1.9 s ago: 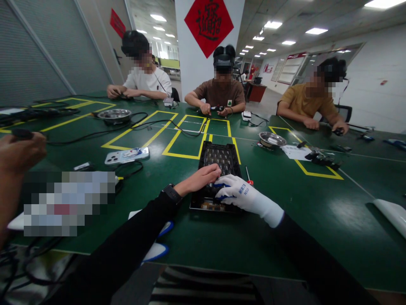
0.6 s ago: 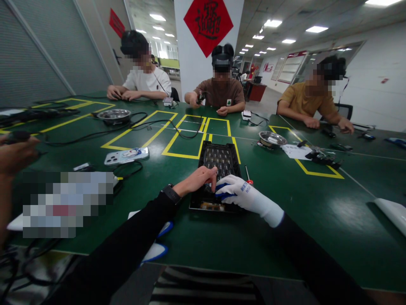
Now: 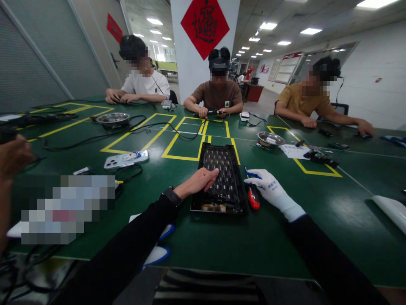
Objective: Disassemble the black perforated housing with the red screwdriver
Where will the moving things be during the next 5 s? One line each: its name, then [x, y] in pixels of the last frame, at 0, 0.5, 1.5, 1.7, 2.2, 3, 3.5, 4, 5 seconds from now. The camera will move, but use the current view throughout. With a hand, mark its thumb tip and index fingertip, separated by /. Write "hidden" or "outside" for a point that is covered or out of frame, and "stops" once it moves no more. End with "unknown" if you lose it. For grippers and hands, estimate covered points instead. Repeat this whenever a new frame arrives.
red and black screwdriver: [252, 193] [264, 177] [248, 162] [246, 163] [246, 162] [243, 160] [245, 160] [243, 162] [247, 164]
left hand: [218, 171]/[206, 191] [222, 172]/[216, 184] [227, 189]/[227, 189] [227, 190]/[225, 191] [228, 193]/[225, 194] stops
right hand: [255, 182]/[245, 180] [266, 175]/[264, 167] [240, 174]/[239, 161] [242, 174]/[236, 164] [243, 174]/[234, 168] [241, 174]/[235, 168] [245, 173]/[236, 167] [246, 173]/[235, 166] [238, 176]/[238, 169]

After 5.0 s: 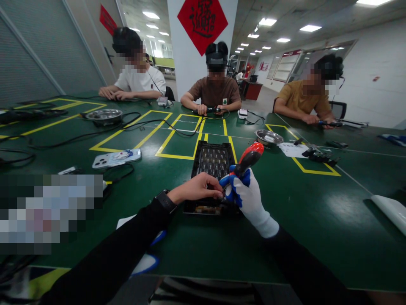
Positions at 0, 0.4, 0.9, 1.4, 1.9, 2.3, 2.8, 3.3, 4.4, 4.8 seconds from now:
red and black screwdriver: [244, 164] [242, 163] [242, 162] [245, 164] [243, 163] [242, 162] [247, 165] [245, 164] [244, 163] [254, 165]
right hand: [234, 177]/[234, 169] [242, 175]/[233, 166] [242, 174]/[233, 165] [236, 175]/[235, 170] [238, 175]/[235, 170] [244, 172]/[233, 166] [238, 174]/[237, 171] [240, 175]/[235, 171] [244, 174]/[234, 168] [248, 170]/[246, 168]

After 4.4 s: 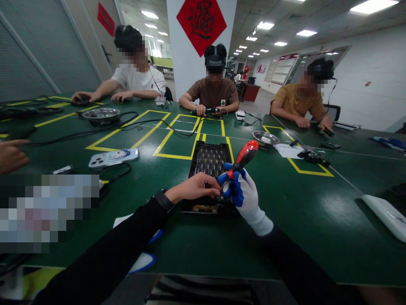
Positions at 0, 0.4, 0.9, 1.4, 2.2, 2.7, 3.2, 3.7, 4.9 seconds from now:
red and black screwdriver: [240, 163] [250, 165] [243, 184] [243, 190] [246, 201] stops
left hand: [220, 194]/[221, 195] [219, 190]/[223, 190] [195, 164]/[190, 166] [171, 141]/[174, 145] [192, 158]/[183, 166] [207, 163]/[208, 165] [215, 178]/[214, 178] stops
right hand: [239, 173]/[230, 167] [244, 170]/[242, 168] [244, 180]/[239, 176] [241, 184]/[236, 184] [217, 176]/[214, 174] [217, 170]/[213, 169] [220, 176]/[216, 171] [223, 173]/[225, 171] [218, 178]/[223, 178]

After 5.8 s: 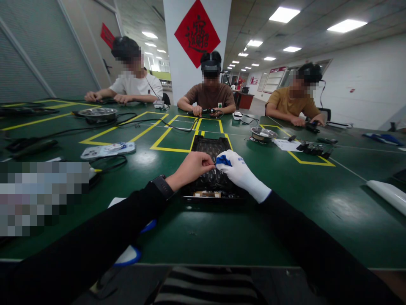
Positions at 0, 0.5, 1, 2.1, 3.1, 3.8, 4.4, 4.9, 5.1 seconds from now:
left hand: [215, 168]/[214, 169] [216, 165]/[215, 165] [213, 158]/[212, 163] [214, 159]/[215, 163] [219, 168]/[218, 167] [210, 149]/[216, 164] [207, 147]/[215, 170] [216, 157]/[216, 181] [223, 167]/[219, 186]
right hand: [219, 165]/[218, 163] [221, 163]/[219, 161] [225, 174]/[223, 172] [220, 173]/[218, 170] [223, 167]/[220, 166] [223, 188]/[219, 189] [222, 189]/[215, 187] [219, 189]/[218, 184] [219, 189]/[220, 185]

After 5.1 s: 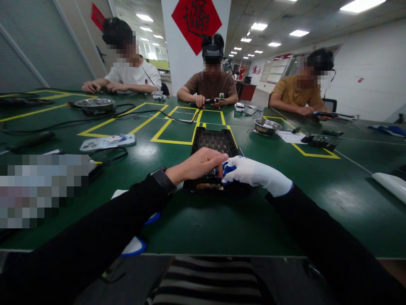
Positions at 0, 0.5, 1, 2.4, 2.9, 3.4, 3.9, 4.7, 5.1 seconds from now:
left hand: [229, 158]/[223, 178] [230, 164]/[222, 179] stops

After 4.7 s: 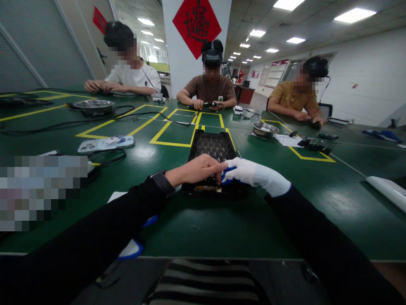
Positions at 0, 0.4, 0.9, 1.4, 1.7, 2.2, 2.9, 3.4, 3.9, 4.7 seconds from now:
red and black screwdriver: hidden hidden hidden [251, 174] [251, 174] [252, 176] [292, 138] hidden hidden hidden
left hand: [228, 167]/[221, 184] [227, 167]/[221, 183] [228, 167]/[221, 183] [227, 164]/[224, 180] [225, 159]/[232, 163] [209, 125]/[219, 137] [183, 121]/[185, 129] [213, 127]/[201, 140] [209, 134]/[197, 145] [231, 167]/[221, 165]
right hand: [226, 178]/[222, 181] [225, 176]/[221, 180] [228, 178]/[222, 180] [231, 154]/[225, 152] [252, 159]/[242, 155] [249, 164]/[242, 162] [256, 147]/[252, 143] [248, 133]/[231, 136] [249, 134]/[235, 135] [241, 133]/[234, 129]

